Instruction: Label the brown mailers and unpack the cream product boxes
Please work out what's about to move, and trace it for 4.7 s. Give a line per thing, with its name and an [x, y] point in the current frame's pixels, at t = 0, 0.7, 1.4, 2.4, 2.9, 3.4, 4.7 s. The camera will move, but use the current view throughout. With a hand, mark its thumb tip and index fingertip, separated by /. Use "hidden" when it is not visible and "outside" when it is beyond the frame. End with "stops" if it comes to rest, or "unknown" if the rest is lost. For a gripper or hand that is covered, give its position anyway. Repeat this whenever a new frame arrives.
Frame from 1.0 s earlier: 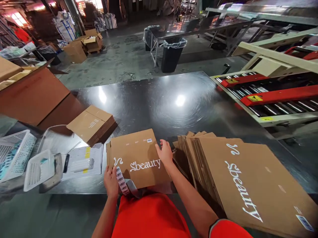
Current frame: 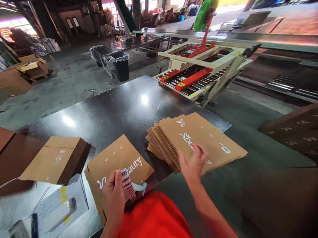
strip of barcode labels: [128, 185] [119, 190] [115, 202] [114, 201] [114, 199] [125, 185] [114, 203]
brown Sbeauty mailer: [119, 169] [119, 169] [119, 169] [119, 169] [119, 169] [203, 135] [202, 141]
left hand: [118, 171]/[122, 180] [113, 182]/[117, 188] [107, 190]/[109, 192] [107, 190]/[110, 193] [105, 184]/[108, 195] [117, 171]/[121, 173] [107, 191]/[111, 193]
right hand: [178, 152]/[185, 145] [110, 181]/[115, 179] [126, 144]/[127, 147] [129, 142]/[130, 142] [132, 157]/[134, 152] [208, 146]/[222, 147] [126, 144]/[127, 147]

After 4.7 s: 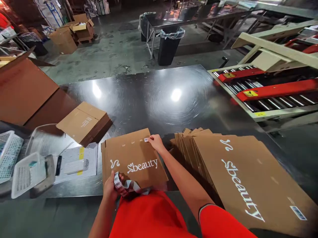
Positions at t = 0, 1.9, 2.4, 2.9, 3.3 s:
strip of barcode labels: [120, 184] [119, 182] [124, 181] [131, 184] [136, 187]
brown Sbeauty mailer: [135, 162] [133, 160] [198, 138] [252, 179] [252, 179]
left hand: [117, 170]/[120, 174] [114, 166]/[115, 173] [114, 162]/[115, 157] unknown
right hand: [148, 138]/[149, 141] [153, 153]/[153, 149] [211, 162]/[224, 159] [157, 174]/[156, 166] [134, 173]/[134, 168]

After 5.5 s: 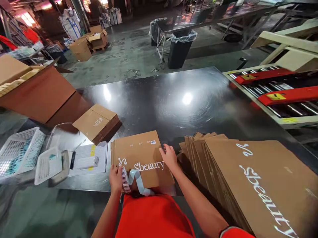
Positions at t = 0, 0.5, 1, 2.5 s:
strip of barcode labels: [126, 180] [122, 178] [132, 181] [113, 196]
brown Sbeauty mailer: [142, 161] [149, 155] [269, 201] [269, 201]
left hand: [123, 165]/[122, 172] [115, 159]/[117, 158] [128, 160]/[129, 171] [110, 180]/[112, 186]
right hand: [161, 148]/[162, 145] [175, 150]/[181, 141] unknown

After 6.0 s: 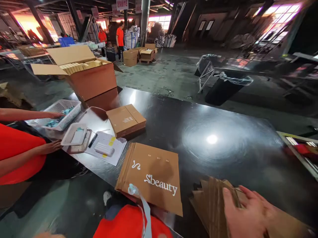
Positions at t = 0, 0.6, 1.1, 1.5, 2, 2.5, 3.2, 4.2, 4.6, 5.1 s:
strip of barcode labels: hidden [142, 228] [64, 205] [141, 191] [149, 191] [142, 192] [137, 187] [137, 186] [133, 183] [142, 181]
brown Sbeauty mailer: [153, 177] [153, 177] [153, 177] [153, 177] [153, 177] [153, 177] [153, 177] [153, 177] [156, 176] [182, 172]

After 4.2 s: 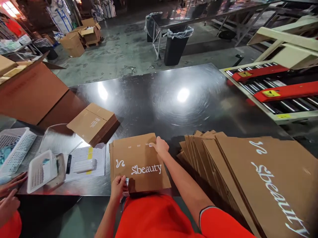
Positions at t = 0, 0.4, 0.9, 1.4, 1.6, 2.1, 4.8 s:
strip of barcode labels: [126, 186] [123, 185] [120, 188] [143, 193] [141, 193] [138, 191] [132, 188]
brown Sbeauty mailer: [140, 163] [140, 164] [151, 157] outside outside outside hidden
brown Sbeauty mailer: hidden hidden hidden [141, 168] [141, 168] [141, 168] [314, 205]
left hand: [126, 175]/[125, 181] [121, 170]/[119, 179] [115, 170]/[118, 175] [135, 174]/[138, 176] [132, 177]/[136, 180] [133, 179]/[133, 181] [127, 169]/[126, 168]
right hand: [152, 143]/[155, 142] [156, 149]/[158, 147] [184, 152]/[193, 145] [239, 187]/[239, 178] [147, 183]/[147, 174] [136, 178]/[137, 178] outside

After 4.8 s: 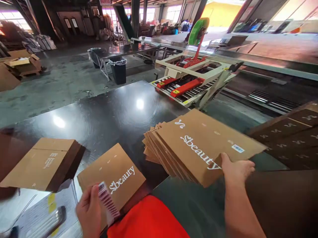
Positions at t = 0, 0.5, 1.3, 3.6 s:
strip of barcode labels: [108, 201] [110, 201] [104, 215] hidden
brown Sbeauty mailer: [206, 143] [192, 144] [192, 144] hidden
brown Sbeauty mailer: [112, 178] [112, 178] [112, 178] [199, 130]
left hand: [98, 184]/[99, 186] [101, 195]/[104, 192] [98, 201]/[103, 205] unknown
right hand: [223, 145]/[239, 148] [103, 193]/[104, 190] [122, 151]/[123, 154] [216, 143]/[224, 143]

